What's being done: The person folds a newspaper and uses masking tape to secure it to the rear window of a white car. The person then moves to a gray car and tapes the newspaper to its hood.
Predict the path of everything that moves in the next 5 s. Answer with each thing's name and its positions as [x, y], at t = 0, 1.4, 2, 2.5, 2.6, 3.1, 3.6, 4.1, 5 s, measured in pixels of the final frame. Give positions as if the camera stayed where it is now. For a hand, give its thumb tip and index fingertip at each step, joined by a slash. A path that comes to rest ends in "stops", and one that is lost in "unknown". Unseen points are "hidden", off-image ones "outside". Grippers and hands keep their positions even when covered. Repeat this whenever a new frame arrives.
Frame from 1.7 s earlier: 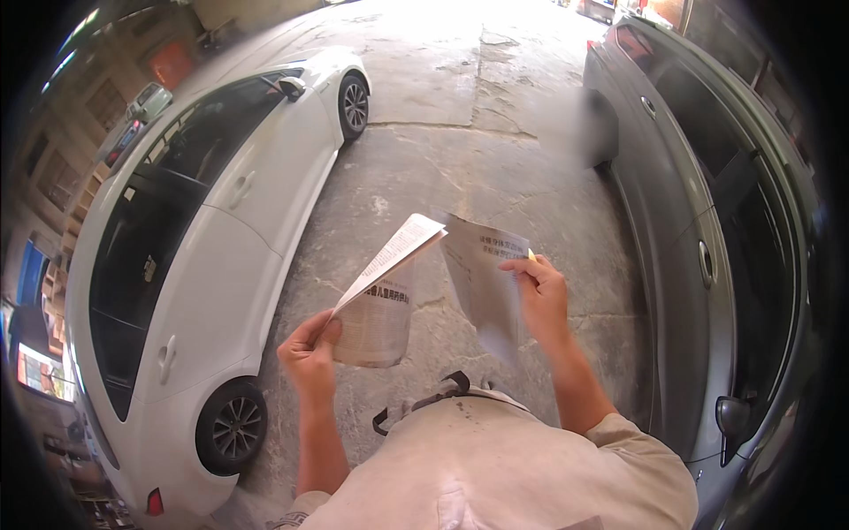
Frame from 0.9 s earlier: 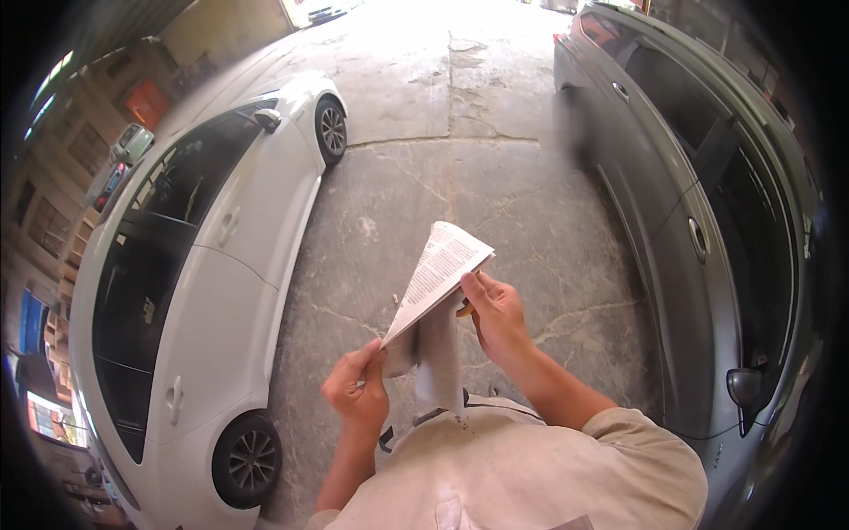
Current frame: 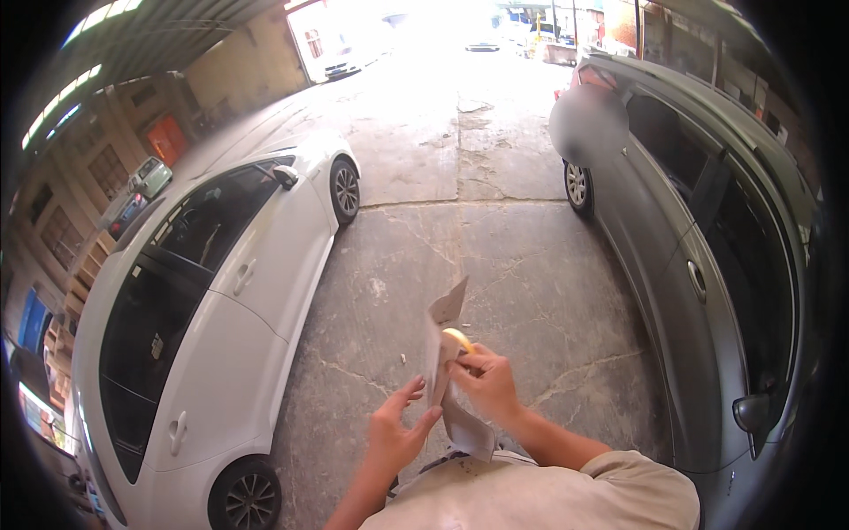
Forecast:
newspaper with black headlines: [458, 384] [447, 364] [499, 336] [512, 341] [507, 346] [512, 328] [490, 339] [490, 350] [480, 363]
folded newspaper with red masthead: [435, 358] [435, 378] [369, 366] [430, 359] [441, 349] [427, 325] [462, 321] [461, 343] [456, 344]
roll of yellow masking tape: [456, 342] [473, 323] hidden hidden hidden hidden hidden hidden hidden
left hand: [438, 407]/[420, 381] [420, 392]/[406, 361] [361, 397]/[364, 380] [423, 358]/[460, 364] [427, 355]/[470, 361] [435, 358]/[436, 358] [456, 389]/[460, 370] [452, 396]/[458, 378] [445, 390]/[448, 383]
right hand: [451, 367]/[450, 362] [461, 349]/[459, 339] [537, 310]/[531, 279] [581, 291]/[554, 261] [577, 294]/[552, 262] [603, 320]/[598, 306] [450, 380]/[447, 383] [454, 382]/[451, 391] [466, 379]/[458, 385]

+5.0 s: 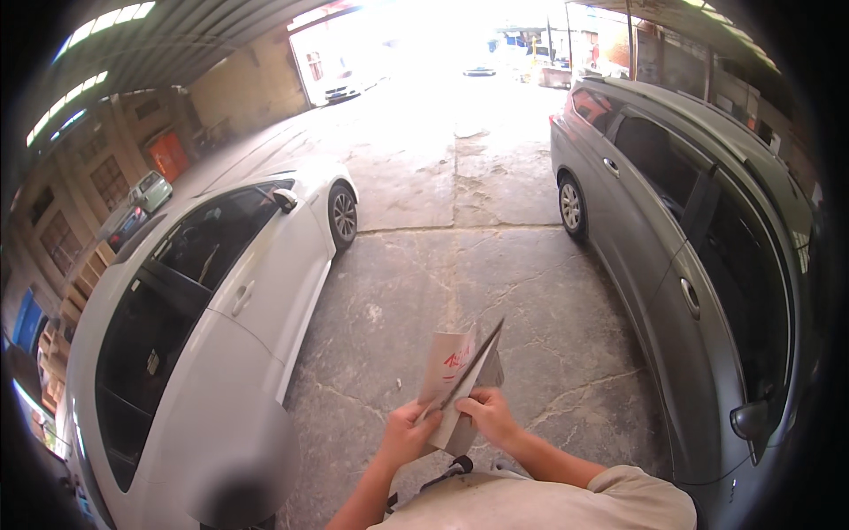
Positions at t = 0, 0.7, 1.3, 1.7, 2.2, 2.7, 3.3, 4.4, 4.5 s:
newspaper with black headlines: [471, 384] [402, 390] [435, 415] [481, 367] [387, 366] [390, 370] [412, 394] [415, 378] [411, 380]
folded newspaper with red masthead: [447, 367] [312, 337] [395, 360] [337, 387] hidden hidden hidden hidden hidden
roll of yellow masking tape: hidden [566, 319] [465, 357] [457, 355] [448, 353] [454, 339] hidden [526, 290] [533, 290]
left hand: [437, 411]/[440, 404] [322, 381]/[319, 377] [385, 398]/[381, 388] [337, 399]/[326, 386] [416, 399]/[389, 380] [461, 411]/[433, 375] [322, 396]/[302, 371] [333, 402]/[333, 395] [335, 398]/[334, 391]
right hand: [457, 400]/[449, 405] [548, 352]/[548, 345] [458, 385]/[461, 381] [528, 316]/[531, 313] [441, 378]/[430, 370] [437, 355]/[434, 353] [498, 320]/[493, 314] [508, 311]/[506, 309] [510, 306]/[510, 302]

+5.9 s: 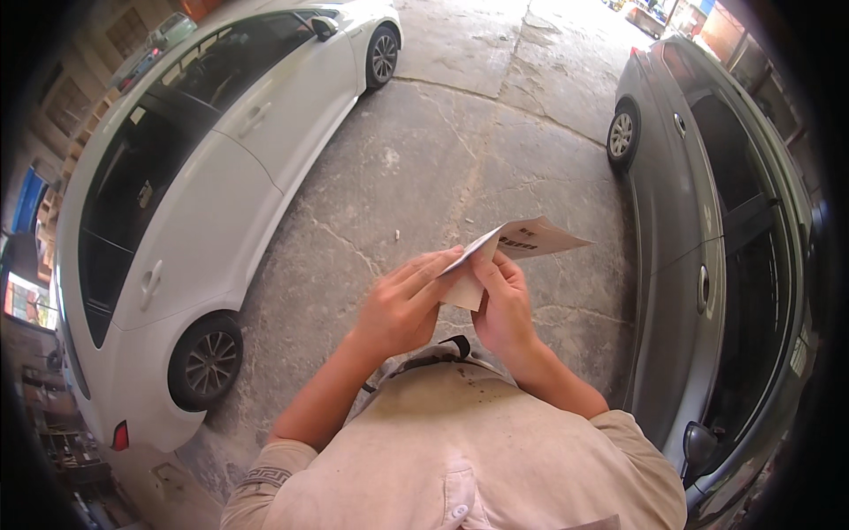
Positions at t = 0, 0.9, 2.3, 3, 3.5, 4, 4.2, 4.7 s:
newspaper with black headlines: [497, 254] [488, 256] [449, 269] [469, 240] [462, 241] stops
roll of yellow masking tape: hidden [465, 295] [468, 268] [464, 276] stops
left hand: [438, 290]/[459, 263] [447, 272]/[458, 254] [393, 254]/[392, 252] [431, 271]/[445, 245] [436, 276]/[447, 244] [439, 278]/[446, 248] [438, 278]/[446, 249] [426, 268]/[445, 250]
right hand: [482, 252]/[464, 248] [488, 248]/[457, 263] [448, 282]/[433, 278] [468, 251]/[442, 256] [468, 252]/[445, 263] [465, 256]/[451, 264] [463, 260]/[450, 263] [454, 262]/[440, 264]

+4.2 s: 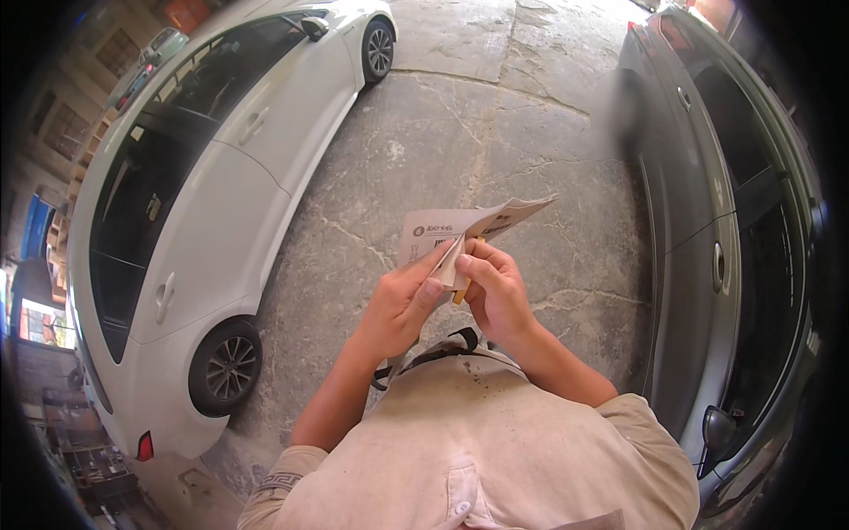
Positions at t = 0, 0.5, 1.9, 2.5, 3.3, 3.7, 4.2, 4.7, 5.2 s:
newspaper with black headlines: [462, 238] [462, 239] [467, 218] [420, 205] [335, 268] [352, 273] [425, 283] [400, 293] [398, 305]
roll of yellow masking tape: [466, 276] [466, 274] [486, 244] [617, 238] [431, 156] [424, 188] [456, 204] [497, 225] [465, 216]
left hand: [438, 276]/[446, 244] [426, 266]/[446, 245] [425, 237]/[431, 236] [229, 167]/[240, 168] [288, 251]/[298, 229] [300, 291]/[312, 276] [304, 288]/[309, 279] [364, 262]/[367, 250] [380, 273]/[385, 261]
right hand: [463, 255]/[451, 258] [454, 257]/[441, 260] [444, 247]/[453, 247] [591, 226]/[594, 235] [394, 232]/[380, 214] [405, 221]/[402, 216] [539, 244]/[537, 240] [444, 272]/[448, 256] [423, 253]/[421, 239]

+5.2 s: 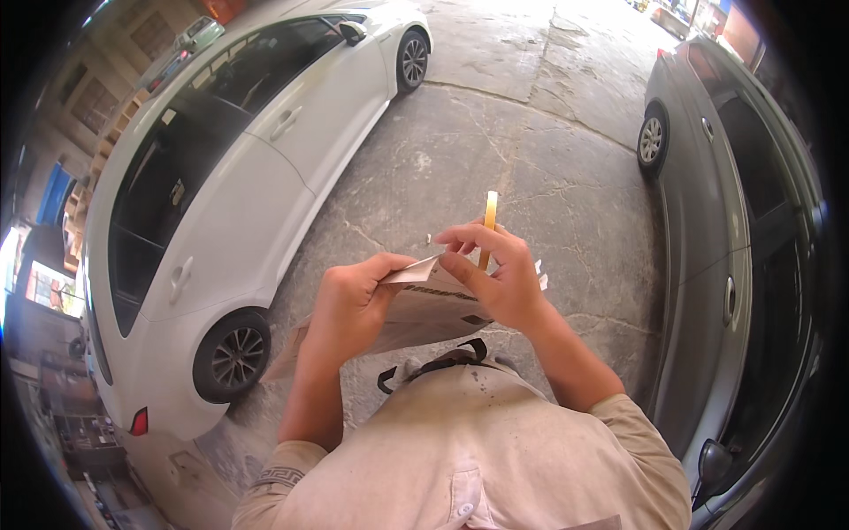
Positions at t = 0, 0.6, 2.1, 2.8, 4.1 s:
newspaper with black headlines: [418, 307] [423, 301] [416, 292] [431, 296] [452, 292]
roll of yellow masking tape: [490, 228] [461, 228] [502, 228] stops
left hand: [403, 275]/[409, 264] [402, 275]/[403, 260] [409, 252]/[407, 245] [424, 255]/[423, 235] [427, 282]/[412, 277]
right hand: [446, 260]/[446, 246] [448, 263]/[447, 271] [442, 268]/[452, 254] [441, 263]/[454, 262] [454, 251]/[458, 231]

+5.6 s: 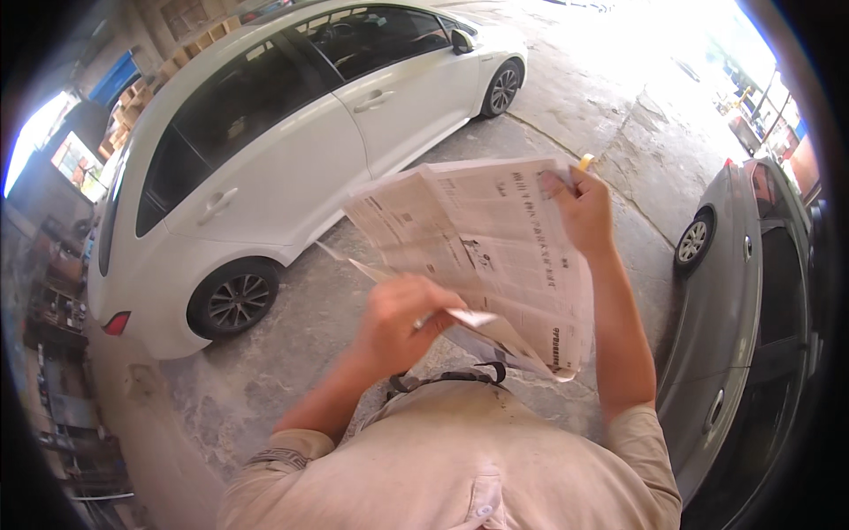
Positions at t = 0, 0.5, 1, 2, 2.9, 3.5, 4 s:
newspaper with black headlines: [484, 265] [485, 270] [489, 269] [401, 216] [345, 140] [312, 155] [306, 145]
roll of yellow masking tape: [582, 167] [566, 202] [559, 203] [612, 279] [496, 125] [455, 86] [424, 71]
left hand: [454, 317]/[452, 308] [482, 233]/[473, 222] [472, 221]/[459, 204] [348, 121]/[344, 117] [142, 88]/[140, 82] [186, 185]/[185, 185] [186, 204]/[184, 206]
right hand: [545, 178]/[549, 186] [520, 227]/[523, 234] [502, 234]/[509, 233] [565, 262]/[568, 262] [466, 170]/[462, 171] [430, 95]/[433, 94] [395, 80]/[397, 80]

